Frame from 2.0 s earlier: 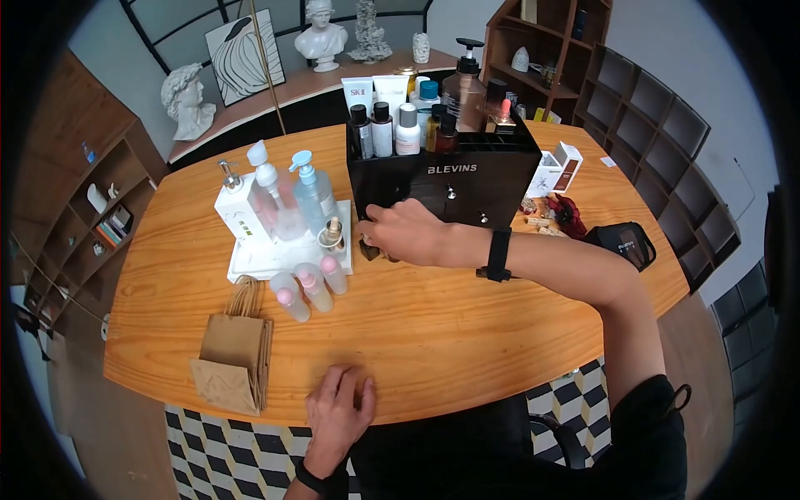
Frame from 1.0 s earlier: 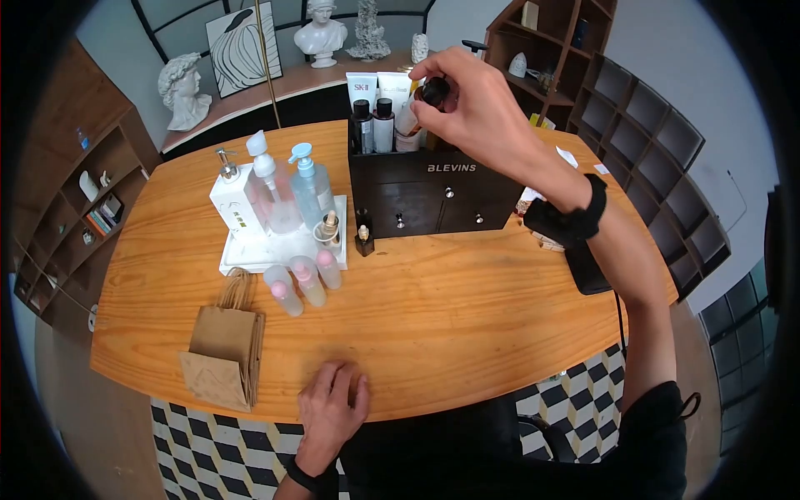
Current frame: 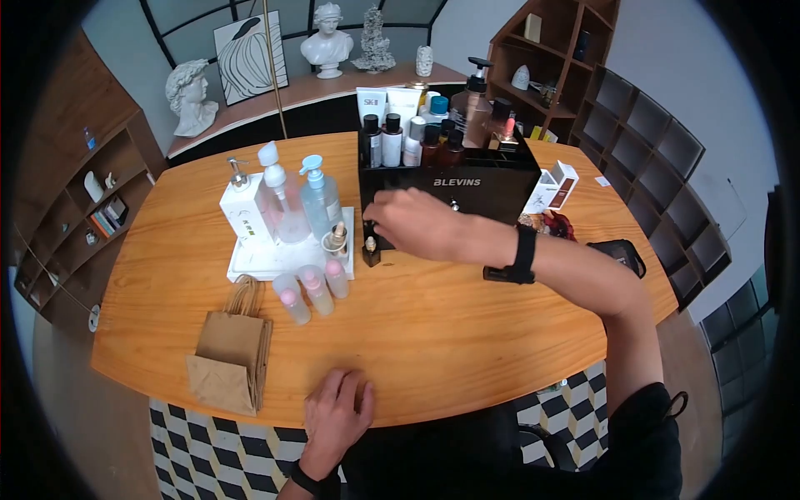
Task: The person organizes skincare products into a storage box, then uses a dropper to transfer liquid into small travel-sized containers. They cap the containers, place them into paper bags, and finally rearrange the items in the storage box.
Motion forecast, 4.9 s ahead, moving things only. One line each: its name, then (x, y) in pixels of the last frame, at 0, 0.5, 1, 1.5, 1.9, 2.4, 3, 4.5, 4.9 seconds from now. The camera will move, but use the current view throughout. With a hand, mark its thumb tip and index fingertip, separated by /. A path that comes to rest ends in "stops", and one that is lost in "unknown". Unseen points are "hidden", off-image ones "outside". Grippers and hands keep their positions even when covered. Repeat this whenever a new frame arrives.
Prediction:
small dark dropper bottle: (371, 252) (373, 236) (391, 152) stops
left hand: (366, 386)/(359, 377) (367, 385)/(361, 377) (366, 385)/(359, 379) (366, 385)/(360, 379) (364, 384)/(359, 376) (366, 384)/(357, 377) (365, 382)/(357, 376) (350, 378)/(341, 378) (350, 376)/(345, 384)
right hand: (386, 228)/(380, 220) (371, 227)/(368, 212) (390, 137)/(389, 132) (403, 122)/(410, 118) (450, 302)/(443, 273) (385, 278)/(373, 249) (422, 245)/(418, 248) (402, 251)/(396, 231) (400, 247)/(395, 231)

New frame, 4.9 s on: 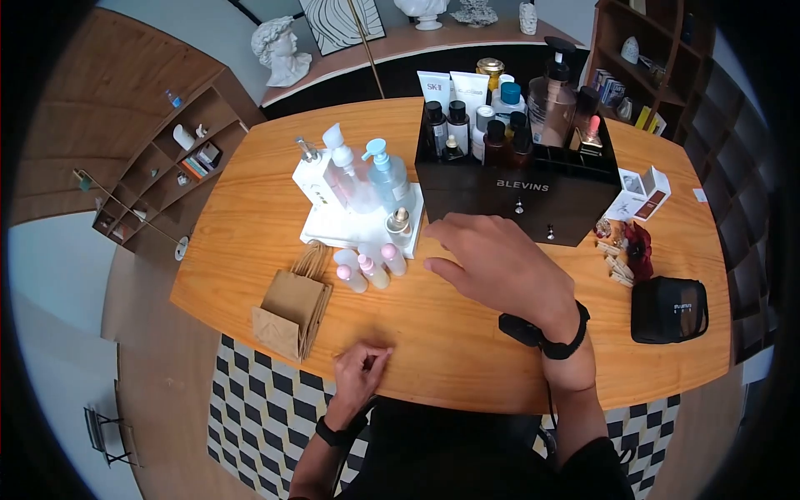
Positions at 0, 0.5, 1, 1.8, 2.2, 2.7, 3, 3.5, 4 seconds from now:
small white-rimmed cup: (398, 229) (398, 229) (398, 229) (398, 229) (397, 225) (406, 237) (417, 285) (411, 293) (405, 297)
small gold-collared dropper: (401, 217) (401, 217) (401, 217) (401, 217) (403, 217) (414, 227) (424, 279) (419, 284) (414, 282)
left hand: (387, 349)/(380, 355) (359, 315)/(324, 282) (366, 314)/(321, 274) (413, 385)/(415, 355) (402, 383)/(398, 350) (401, 382)/(396, 348) (405, 383)/(402, 350) (399, 373)/(396, 339) (389, 361)/(384, 329)
right hand: (434, 260)/(435, 240) (439, 254)/(440, 234) (433, 256)/(436, 239) (400, 238)/(399, 194) (397, 238)/(399, 194) (407, 248)/(407, 202) (422, 298)/(411, 259) (418, 308)/(409, 267) (420, 288)/(413, 268)

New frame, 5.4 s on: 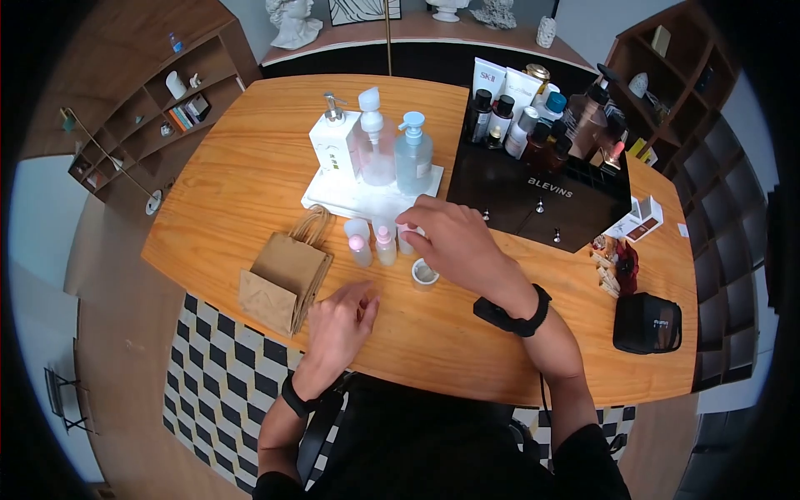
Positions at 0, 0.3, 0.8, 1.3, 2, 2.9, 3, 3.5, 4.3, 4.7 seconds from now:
frosted travel bottle: (386, 250) (385, 254) (395, 280) (389, 292) (396, 294) stops
pink pump cap with tube: (384, 234) (380, 235) (399, 257) (408, 271) (412, 277) (408, 273) (414, 270) (414, 265) (459, 247) (476, 240)
left hand: (374, 300)/(368, 284) (371, 307)/(368, 292) (377, 313)/(364, 276) (396, 306)/(384, 278) (400, 308)/(391, 282) stops
right hand: (407, 231)/(405, 223) (383, 242)/(382, 232) (395, 258)/(389, 247) (393, 269)/(406, 263) (403, 284)/(395, 260) (399, 284)/(391, 258) (409, 280)/(400, 256) (406, 278)/(399, 253) (449, 256)/(447, 235) (469, 247)/(466, 226)

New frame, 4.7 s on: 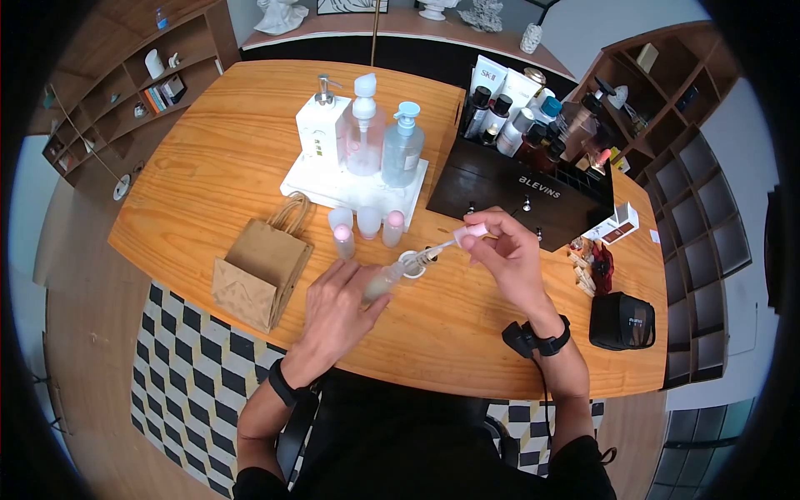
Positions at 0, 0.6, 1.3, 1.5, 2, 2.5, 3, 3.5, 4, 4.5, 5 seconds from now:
frosted travel bottle: (381, 284) (375, 283) (375, 281) (375, 282) (374, 282) (374, 283) (374, 284) (377, 285) (386, 295) (383, 297) (384, 303)
pink pump cap with tube: (469, 234) (452, 257) (444, 264) (444, 264) (444, 265) (446, 264) (460, 257) (472, 254) (414, 284) (410, 287) (409, 296)
left hand: (384, 297)/(379, 271) (378, 298)/(373, 271) (375, 295)/(370, 270) (378, 296)/(371, 269) (377, 296)/(372, 270) (377, 297)/(371, 271) (376, 298)/(370, 272) (379, 301)/(374, 274) (388, 309)/(386, 281) (385, 313)/(384, 286) (387, 316)/(386, 289)
right hand: (463, 240)/(461, 220) (449, 269)/(447, 248) (442, 278)/(439, 257) (442, 279)/(438, 258) (442, 278)/(439, 257) (445, 279)/(441, 257) (454, 270)/(455, 250) (463, 266)/(466, 241) (419, 294)/(407, 273) (411, 312)/(403, 267) (410, 314)/(400, 275)

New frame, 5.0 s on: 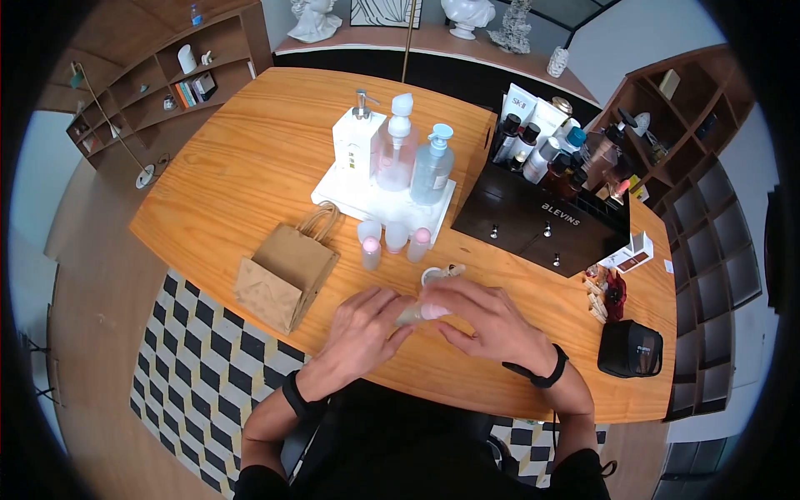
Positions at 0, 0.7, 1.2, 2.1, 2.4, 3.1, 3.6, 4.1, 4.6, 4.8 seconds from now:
frosted travel bottle: (408, 315) (409, 330) (407, 337) (434, 337) (433, 337) (475, 287) (434, 332) hidden hidden hidden
pink pump cap with tube: (432, 310) (431, 328) (428, 337) (442, 332) (442, 331) (538, 289) (497, 318) (463, 326) (431, 332) (419, 334)
brown paper bag: (285, 276) (285, 276) (285, 276) (289, 269) (237, 257) (297, 318) (338, 330) (381, 338) (381, 350) (375, 343)
left hand: (408, 328)/(410, 302) (411, 341)/(410, 318) (410, 349)/(409, 326) (300, 311)/(247, 253) (231, 309)/(191, 255) (259, 346)/(251, 287) (289, 343)/(284, 282) (326, 342)/(339, 291) (310, 328)/(351, 297) (298, 328)/(340, 295)
right hand: (432, 327)/(426, 290) (439, 340)/(430, 321) (436, 345)/(429, 332) (447, 339)/(435, 320) (444, 341)/(431, 321) (519, 300)/(527, 275) (486, 331)/(485, 304) (458, 370)/(451, 355) (434, 377)/(415, 352) (446, 357)/(429, 337)

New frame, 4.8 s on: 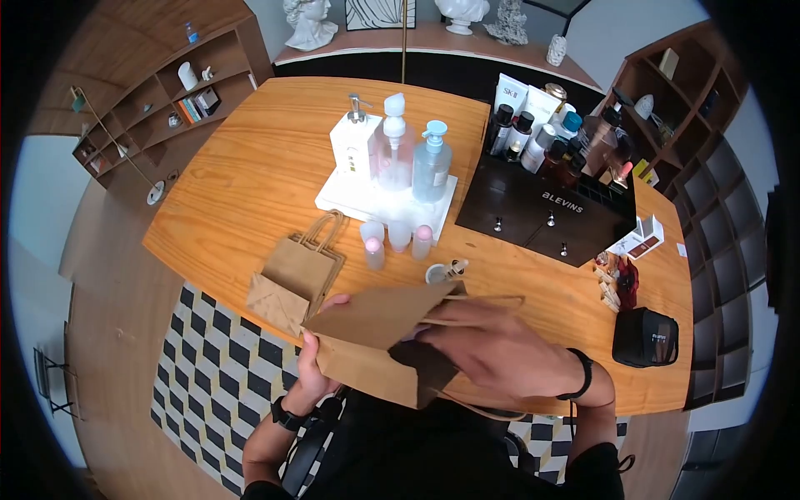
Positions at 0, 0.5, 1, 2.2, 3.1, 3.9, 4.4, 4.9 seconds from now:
pink pump cap with tube: (419, 330) (419, 336) (440, 341) hidden hidden hidden hidden hidden
brown paper bag: (381, 341) (389, 341) (409, 348) (406, 356) (405, 367) (219, 216) stops
left hand: (302, 329)/(344, 295) (308, 321)/(351, 288) (364, 381)/(358, 357) (385, 374)/(383, 352) (373, 379)/(364, 375) (206, 232)/(201, 237) (259, 294)/(227, 279) (307, 315)/(258, 264)
right hand: (447, 353)/(427, 332) (447, 325)/(465, 320) (458, 328)/(474, 326) (430, 355)/(430, 346) (466, 380)/(467, 358) (449, 380)/(446, 363) stops

